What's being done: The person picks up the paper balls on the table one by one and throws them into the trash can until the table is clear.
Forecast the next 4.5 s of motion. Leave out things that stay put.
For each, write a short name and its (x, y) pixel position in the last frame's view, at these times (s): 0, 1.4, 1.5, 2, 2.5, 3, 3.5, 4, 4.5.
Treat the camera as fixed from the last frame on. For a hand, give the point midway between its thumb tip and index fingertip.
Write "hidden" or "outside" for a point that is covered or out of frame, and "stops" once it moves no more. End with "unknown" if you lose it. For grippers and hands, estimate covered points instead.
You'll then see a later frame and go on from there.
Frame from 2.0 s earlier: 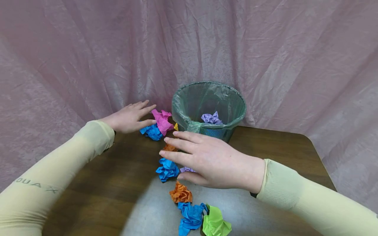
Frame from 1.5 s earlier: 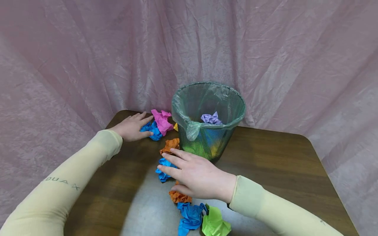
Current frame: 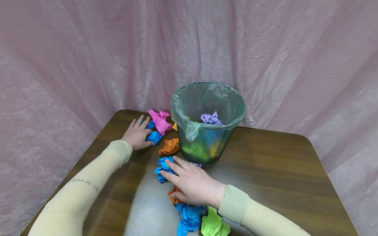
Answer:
blue paper ball: (154, 138) (147, 148) (148, 149) (144, 150) (144, 150) (139, 149) (135, 139) (133, 128) (138, 111)
left hand: (153, 137) (149, 148) (149, 148) (146, 150) (144, 151) (142, 148) (137, 140) (138, 129) (145, 112)
right hand: (164, 183) (163, 184) (163, 184) (161, 185) (160, 184) (154, 185) (149, 187) (146, 188) (151, 178)

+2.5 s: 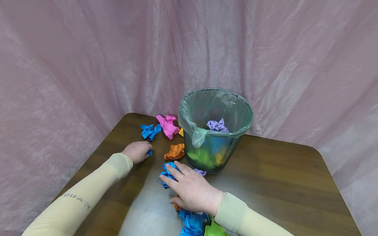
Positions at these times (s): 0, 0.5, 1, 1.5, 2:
blue paper ball: (149, 153) (145, 152) (142, 142) (141, 131) (146, 115)
left hand: (149, 154) (148, 152) (144, 143) (145, 132) (153, 116)
right hand: (164, 189) (159, 189) (153, 191) (151, 191) (157, 182)

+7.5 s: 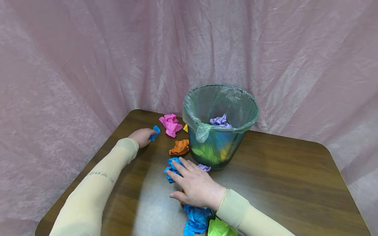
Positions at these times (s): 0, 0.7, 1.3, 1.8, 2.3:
blue paper ball: (154, 134) (154, 138) (154, 146) (151, 137) (151, 127)
left hand: (153, 136) (154, 143) (153, 149) (150, 138) (148, 129)

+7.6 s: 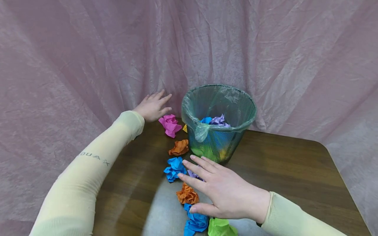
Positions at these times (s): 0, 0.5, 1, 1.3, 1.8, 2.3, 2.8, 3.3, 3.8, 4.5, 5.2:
pink paper ball: (170, 125) (170, 125) (173, 126) (167, 131) (162, 137) (161, 137) (158, 139) (154, 137) (151, 132) (148, 123) (150, 110)
left hand: (170, 102) (174, 120) (175, 125) (173, 132) (166, 135) (163, 138) (160, 139) (158, 136) (155, 130) (154, 122) (159, 109)

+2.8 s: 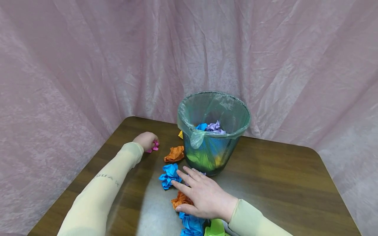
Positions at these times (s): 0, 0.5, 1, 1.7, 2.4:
pink paper ball: (153, 146) (150, 143) (146, 138) (143, 128) (147, 115)
left hand: (155, 145) (154, 142) (150, 136) (149, 128) (155, 114)

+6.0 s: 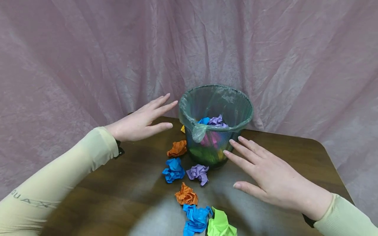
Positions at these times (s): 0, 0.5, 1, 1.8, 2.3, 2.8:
lime green paper ball: (221, 224) (221, 224) (221, 224) (220, 219) (226, 207) (224, 209)
left hand: (173, 114) (177, 161) (190, 199) unknown
right hand: (227, 167) (217, 197) (218, 216) (214, 219) (220, 206) (219, 208)

